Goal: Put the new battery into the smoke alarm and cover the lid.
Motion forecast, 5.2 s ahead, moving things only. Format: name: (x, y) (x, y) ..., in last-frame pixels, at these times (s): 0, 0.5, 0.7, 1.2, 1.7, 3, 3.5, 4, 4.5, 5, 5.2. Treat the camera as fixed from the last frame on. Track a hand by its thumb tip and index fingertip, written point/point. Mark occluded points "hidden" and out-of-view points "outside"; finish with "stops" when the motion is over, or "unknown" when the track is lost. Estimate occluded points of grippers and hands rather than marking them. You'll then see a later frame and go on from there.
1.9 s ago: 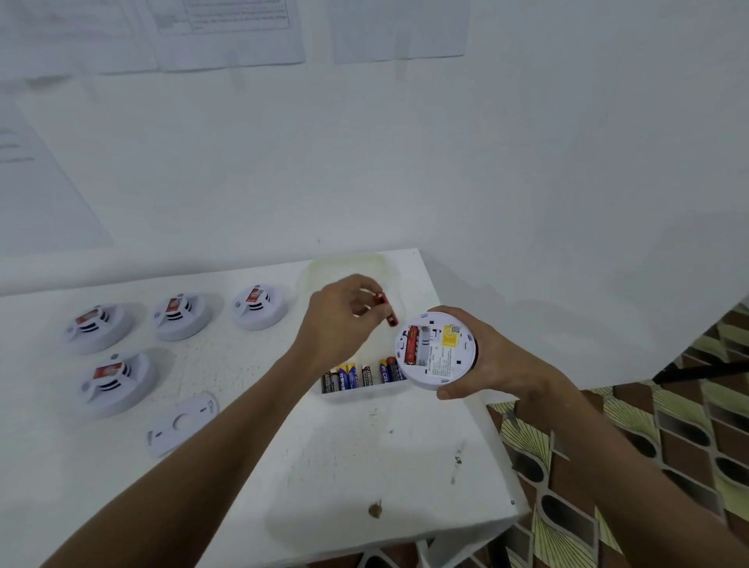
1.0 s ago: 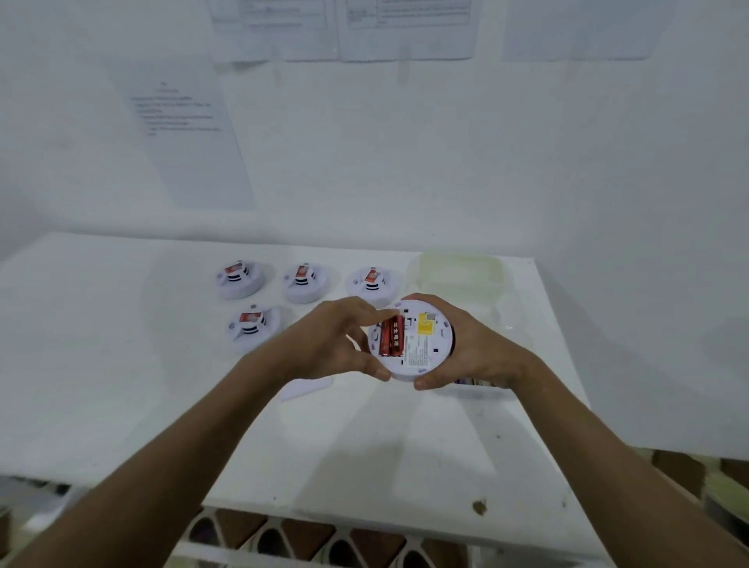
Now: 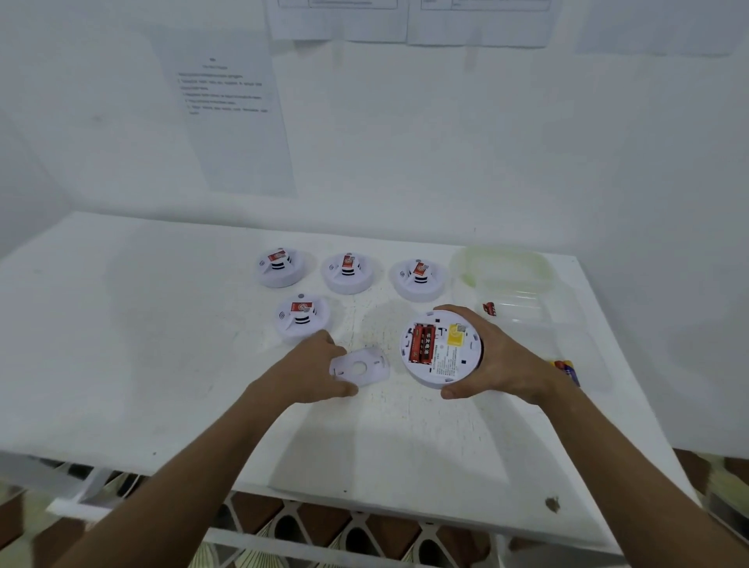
white round smoke alarm: (441, 347) (439, 344) (432, 339) (434, 339) (424, 348) (413, 323) (403, 326) (393, 329) (361, 327) (344, 320) (347, 320)
white smoke alarm lid plate: (359, 368) (396, 318) (424, 333) (431, 335) (421, 343) hidden hidden hidden hidden hidden hidden
left hand: (357, 387)/(333, 375) (386, 349)/(381, 309) (413, 360)/(418, 306) (423, 357)/(423, 302) (393, 370)/(419, 320) (400, 364)/(401, 288) (382, 356)/(403, 294) (372, 358)/(390, 297) (336, 354)/(363, 297) (317, 352)/(339, 294) (324, 352)/(346, 295)
right hand: (444, 397)/(431, 319) (440, 394)/(428, 315) (432, 389)/(419, 307) (435, 388)/(422, 309) (432, 396)/(411, 316) (413, 375)/(411, 294) (406, 372)/(403, 291) (394, 373)/(396, 293) (362, 371)/(368, 294) (341, 365)/(349, 289) (346, 364)/(352, 292)

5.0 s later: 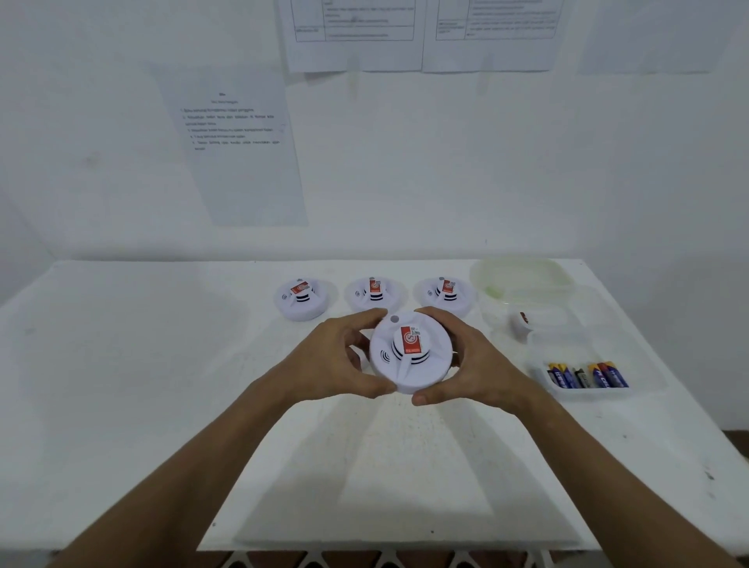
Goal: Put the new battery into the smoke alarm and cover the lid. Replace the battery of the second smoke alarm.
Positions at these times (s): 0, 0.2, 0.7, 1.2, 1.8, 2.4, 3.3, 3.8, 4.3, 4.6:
white round smoke alarm: (411, 350) (414, 350) (435, 348) (439, 348) (435, 344) (435, 338) (427, 344) stops
left hand: (390, 387)/(402, 323) (397, 386)/(408, 324) (420, 380)/(425, 318) (431, 380)/(429, 318) (423, 374)/(425, 313) (424, 365)/(422, 309) (416, 371)/(417, 327) (397, 359)/(393, 313) (323, 375)/(313, 324) (329, 378)/(330, 348)
right hand: (414, 397)/(409, 317) (418, 396)/(412, 320) (439, 394)/(433, 316) (441, 390)/(438, 314) (439, 387)/(434, 312) (437, 378)/(438, 309) (427, 381)/(434, 330) (419, 366)/(437, 308) (337, 380)/(347, 313) (341, 382)/(348, 316)

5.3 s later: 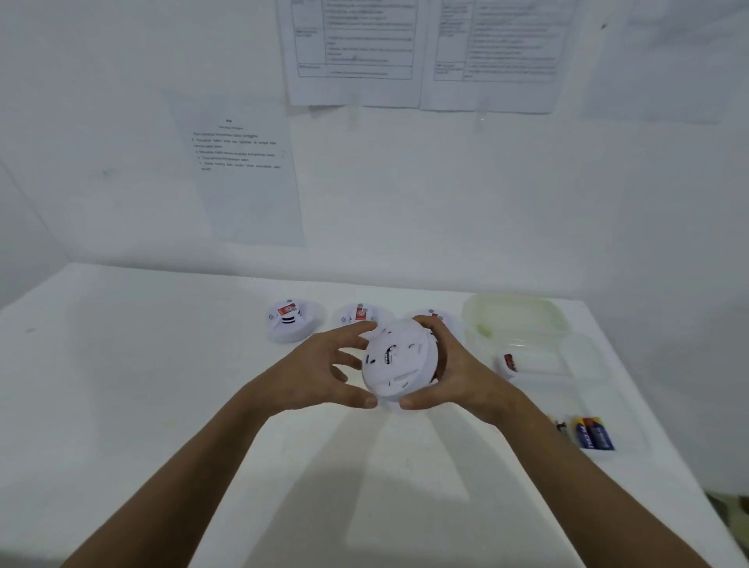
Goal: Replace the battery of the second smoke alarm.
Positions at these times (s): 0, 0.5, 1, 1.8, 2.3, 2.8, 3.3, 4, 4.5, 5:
white round smoke alarm: (400, 358) (466, 374) (467, 383) (444, 394) (446, 399) (441, 430) (490, 417) (521, 418) (533, 402) (592, 389)
white smoke alarm lid plate: (393, 356) (451, 368) (449, 375) (432, 382) (373, 393) (360, 458) (372, 462) stops
black AA battery: hidden hidden hidden hidden (415, 391) (413, 420) (451, 403) (475, 412) (496, 401) (547, 376)
black AA battery: hidden hidden hidden hidden (423, 390) (422, 418) (459, 402) (479, 406) (493, 392) (539, 377)
left hand: (377, 403)/(380, 324) (433, 405)/(441, 328) (443, 407)/(430, 353) (427, 422)/(405, 369) (373, 432)/(351, 402) (361, 488)/(343, 444) (446, 431)/(453, 388) (469, 432)/(463, 399) (496, 405)/(502, 378) (553, 389)/(542, 372)
right hand: (403, 408)/(401, 333) (449, 428)/(444, 331) (451, 429)/(445, 344) (429, 436)/(424, 355) (435, 443)/(432, 363) (439, 475)/(429, 391) (476, 463)/(470, 371) (498, 460)/(489, 372) (511, 445)/(504, 363) (553, 428)/(554, 353)

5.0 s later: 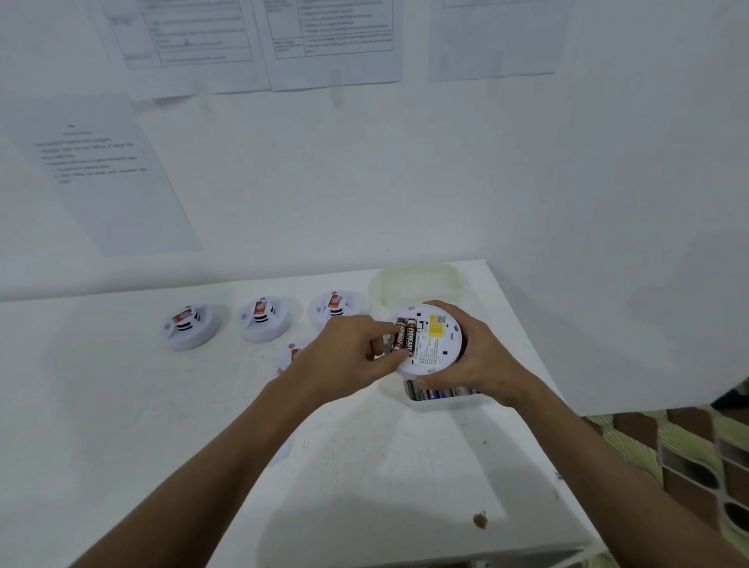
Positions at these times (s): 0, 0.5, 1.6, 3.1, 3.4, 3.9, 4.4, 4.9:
white round smoke alarm: (425, 340) (505, 316) (475, 313) (506, 316) (511, 326) (516, 355) (522, 361) (504, 347)
black AA battery: (399, 335) (420, 301) hidden hidden hidden (421, 327) stops
black AA battery: (411, 337) (494, 313) (463, 309) (429, 329) stops
blue and yellow AA battery: (440, 386) (440, 386) (440, 386) (440, 386) (440, 386) (440, 386) (442, 384) (468, 312)
left hand: (407, 347)/(403, 332) (416, 295)/(412, 287) (458, 316)/(462, 293) (434, 315)/(429, 309) (441, 312)/(433, 304) (447, 382)/(438, 353) (448, 384)/(434, 365) (467, 312)/(459, 300)
right hand: (420, 383)/(417, 312) (500, 359)/(501, 294) (475, 355)/(463, 286) (504, 356)/(501, 296) (511, 365)/(505, 303) (520, 399)/(508, 330) (525, 406)/(514, 337) (504, 391)/(494, 322)

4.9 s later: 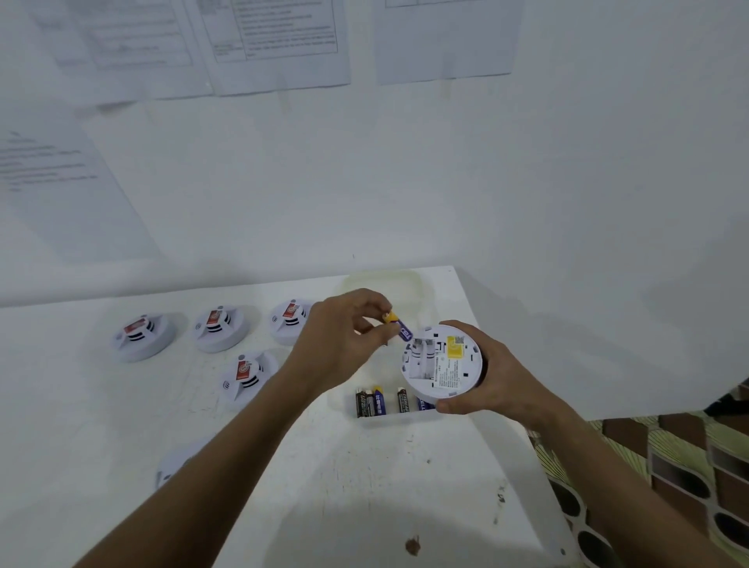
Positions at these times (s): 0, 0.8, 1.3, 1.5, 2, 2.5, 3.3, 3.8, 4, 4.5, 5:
white round smoke alarm: (442, 363) (431, 358) (432, 359) (448, 366) (460, 377) (457, 378) (417, 362) (290, 373) (247, 386) (232, 403) (236, 420)
blue and yellow AA battery: (398, 327) (404, 358) (406, 359) (423, 363) (436, 373) (433, 375) (390, 363) (258, 380) (211, 397) (193, 413) (197, 431)
blue and yellow AA battery: (379, 402) (379, 402) (379, 402) (379, 402) (379, 402) (386, 394) (397, 333) (269, 374) (230, 389) (219, 405) (223, 422)
left hand: (399, 327)/(391, 314) (408, 373)/(399, 329) (398, 350)/(398, 347) (385, 382)/(377, 364) (389, 399)/(369, 383) (396, 399)/(384, 381) (403, 325)/(397, 310) (273, 419)/(281, 347) (230, 435)/(238, 362) (171, 460)/(170, 398) (176, 497)/(169, 471)
right hand: (440, 410)/(434, 336) (431, 406)/(422, 333) (433, 407)/(423, 332) (448, 413)/(439, 339) (462, 424)/(453, 349) (456, 423)/(451, 351) (418, 408)/(410, 334) (298, 422)/(283, 342) (260, 434)/(238, 359) (241, 453)/(220, 377) (242, 476)/(228, 393)

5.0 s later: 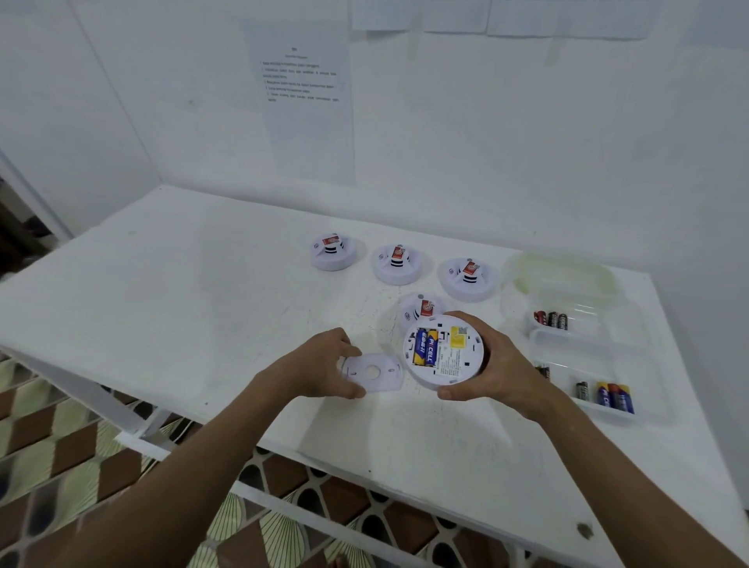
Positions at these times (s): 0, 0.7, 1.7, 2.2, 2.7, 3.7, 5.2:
white round smoke alarm: (444, 350) (395, 328) (355, 326) (361, 320) (360, 310) (336, 311) (329, 304)
white smoke alarm lid plate: (372, 372) (384, 321) (355, 320) (363, 317) hidden hidden hidden
left hand: (363, 393)/(353, 370) (369, 347)/(380, 307) (328, 340)/(358, 301) (330, 349)/(352, 288) (328, 344)/(346, 276) (314, 340)/(335, 279) (309, 333)/(329, 279)
right hand: (442, 400)/(437, 324) (385, 374)/(388, 300) (354, 369)/(356, 300) (348, 363)/(368, 283) (349, 353)/(363, 281) (331, 355)/(348, 283) (317, 344)/(340, 277)

